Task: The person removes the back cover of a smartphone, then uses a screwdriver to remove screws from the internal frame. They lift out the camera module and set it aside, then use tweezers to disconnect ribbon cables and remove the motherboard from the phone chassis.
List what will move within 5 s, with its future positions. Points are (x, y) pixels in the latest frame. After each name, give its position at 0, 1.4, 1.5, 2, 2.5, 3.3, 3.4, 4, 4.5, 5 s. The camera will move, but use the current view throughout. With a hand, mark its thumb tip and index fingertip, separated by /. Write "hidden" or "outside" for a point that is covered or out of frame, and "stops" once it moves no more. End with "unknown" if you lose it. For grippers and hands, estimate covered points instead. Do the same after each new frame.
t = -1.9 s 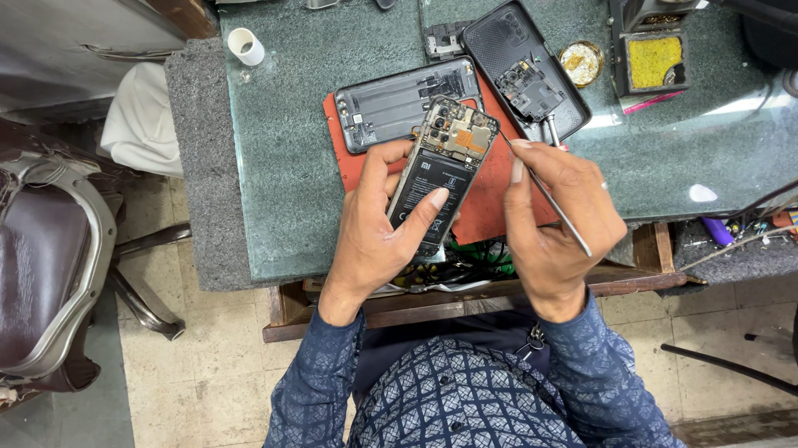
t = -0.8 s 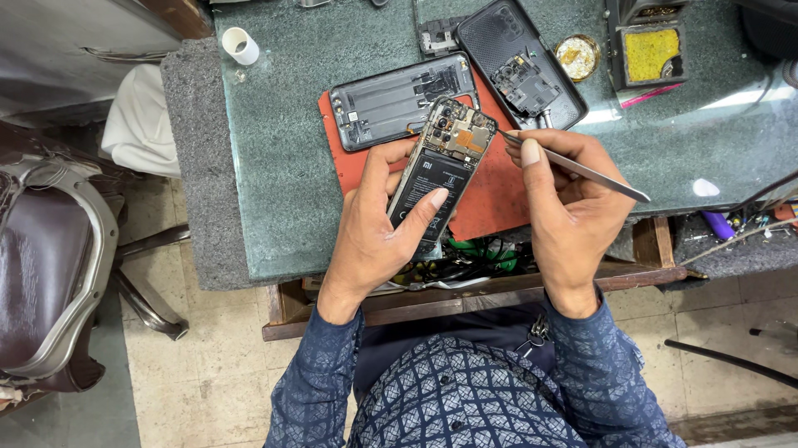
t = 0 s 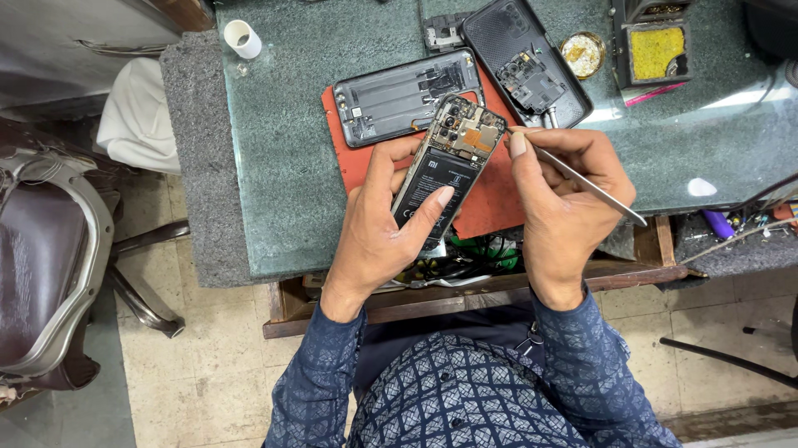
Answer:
opened smartphone chassis with battery: (445, 174) (448, 180) (449, 181) (450, 184) (450, 179) (459, 183) (460, 183) (458, 179) (451, 170) (450, 170)
metal tweezers: (579, 178) (576, 154) (574, 153) (568, 154) (625, 166) (627, 172) (626, 172) (614, 178) (620, 162) (609, 163)
phone motherboard: (469, 128) (476, 142) (478, 143) (479, 148) (490, 137) (504, 167) (505, 167) (503, 162) (494, 156) (494, 157)
left hand: (446, 191)/(422, 144) (442, 202)/(430, 151) (441, 205)/(430, 153) (441, 207)/(433, 154) (454, 195)/(443, 147) (452, 203)/(451, 173) (452, 201)/(452, 172) (453, 194)/(449, 166) (448, 182)/(440, 154) (448, 185)/(440, 157)
right hand: (522, 140)/(534, 136) (543, 152)/(542, 154) (544, 155)/(542, 156) (547, 156)/(542, 156) (566, 146)/(576, 150) (575, 159)/(588, 157) (574, 160)/(585, 158) (557, 164)/(569, 164) (546, 142)/(555, 143) (556, 141)/(548, 140)

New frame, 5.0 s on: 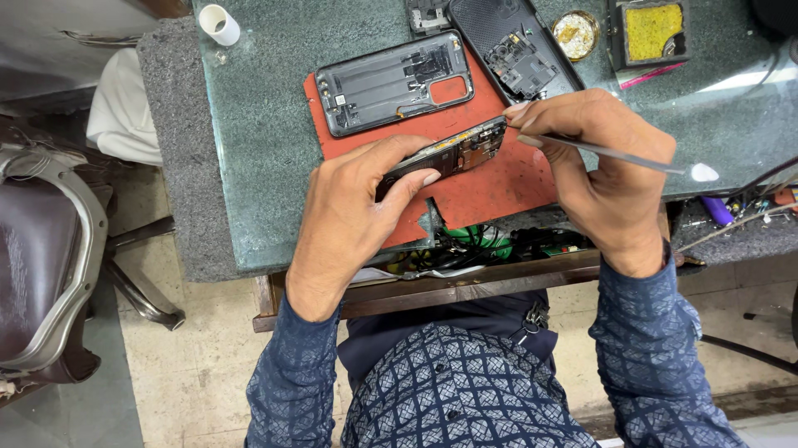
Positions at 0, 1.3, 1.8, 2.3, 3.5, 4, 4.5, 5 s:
opened smartphone chassis with battery: (435, 159) (440, 162) (436, 198) (434, 201) (415, 173) (424, 186) (430, 194) (433, 201)
metal tweezers: (598, 149) (556, 60) (550, 76) (543, 79) hidden (462, 113) stops
phone motherboard: (480, 144) (483, 150) (492, 181) (491, 187) (431, 125) (448, 139) (462, 154) (472, 166)
left hand: (434, 174)/(425, 145) (434, 179)/(429, 147) (438, 203)/(436, 175) (436, 208)/(437, 179) (407, 184)/(392, 138) (416, 190)/(412, 144) (424, 200)/(423, 152) (426, 207)/(430, 157)
right hand: (544, 126)/(535, 125) (523, 117)/(523, 104) (523, 133)/(520, 112) (529, 135)/(520, 119) (519, 139)/(511, 153) (501, 178)/(491, 131) (510, 179)/(495, 146) (514, 186)/(500, 152)

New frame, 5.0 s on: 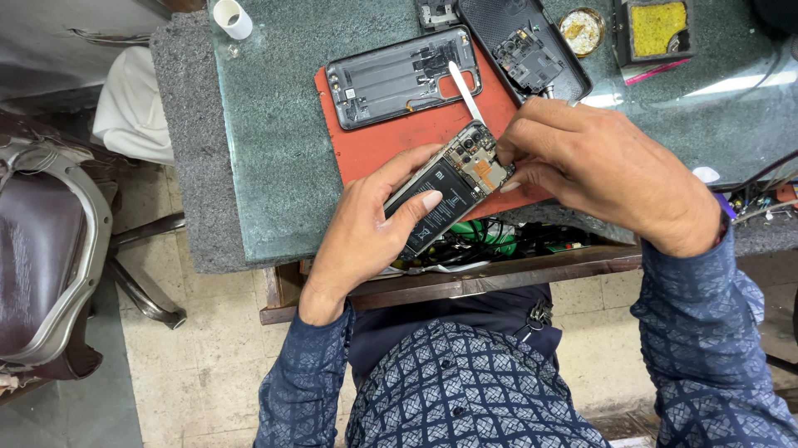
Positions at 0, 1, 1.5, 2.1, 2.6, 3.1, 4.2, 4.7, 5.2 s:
opened smartphone chassis with battery: (441, 193) (442, 182) (453, 158) (445, 152) (448, 171) (435, 184) (430, 193) stops
phone motherboard: (480, 158) (472, 141) (484, 113) (478, 130) (476, 151) (458, 170) stops
left hand: (435, 198)/(438, 150) (432, 190)/(427, 141) (448, 170)/(435, 121) (445, 163)/(421, 114) (447, 173)/(430, 126) (427, 183)/(409, 141) (367, 103)/(348, 58) (370, 109)/(348, 59) (379, 118)/(330, 36)
right hand: (522, 178)/(509, 144) (486, 178)/(518, 136) (479, 157)/(533, 108) (479, 140)/(503, 112) (487, 154)/(502, 140) (471, 180)/(474, 161) (469, 180)/(472, 166) stops

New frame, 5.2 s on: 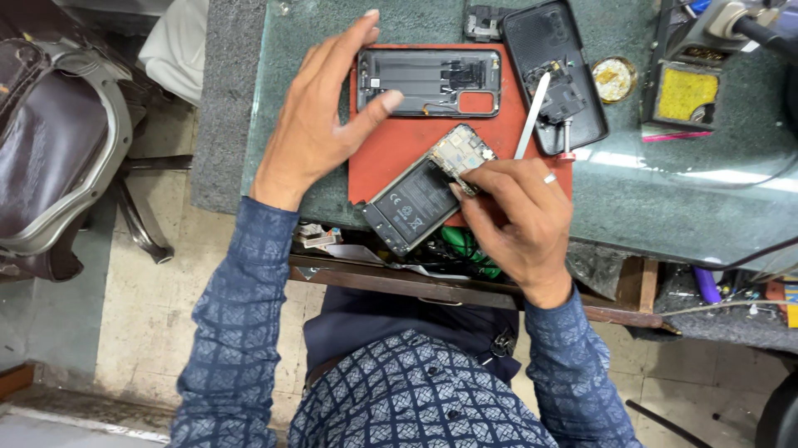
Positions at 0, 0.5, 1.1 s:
left hand: (399, 106)/(373, 15) (370, 81)/(368, 43) (442, 237)/(414, 151)
right hand: (465, 190)/(472, 176) (466, 193)/(470, 176) (444, 221)/(470, 180)

